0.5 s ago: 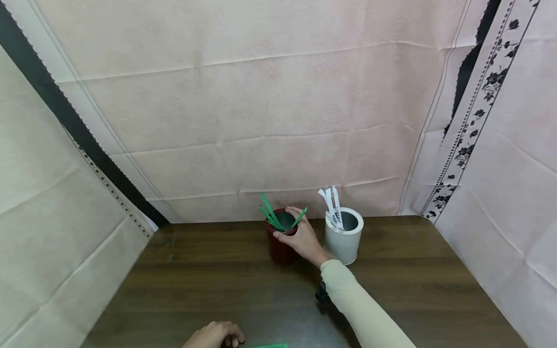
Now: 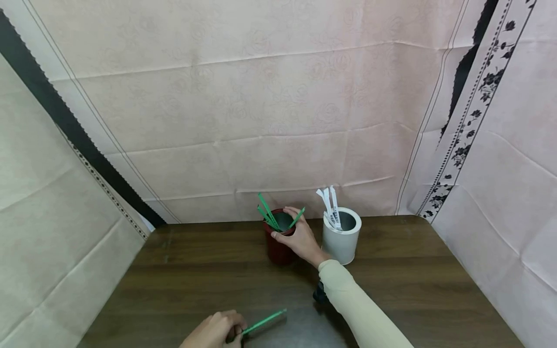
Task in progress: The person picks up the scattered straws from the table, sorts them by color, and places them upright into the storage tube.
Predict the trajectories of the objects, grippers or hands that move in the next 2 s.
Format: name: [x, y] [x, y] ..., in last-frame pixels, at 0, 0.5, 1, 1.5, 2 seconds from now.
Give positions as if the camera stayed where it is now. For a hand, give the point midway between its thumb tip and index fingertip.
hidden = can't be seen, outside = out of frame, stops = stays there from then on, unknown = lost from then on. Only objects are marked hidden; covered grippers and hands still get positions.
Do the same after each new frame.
green wrapped straw: [259, 324] [247, 241] [264, 177] [284, 193] [278, 209]
left hand: [242, 335] [245, 240] [261, 172] [282, 190] [275, 183]

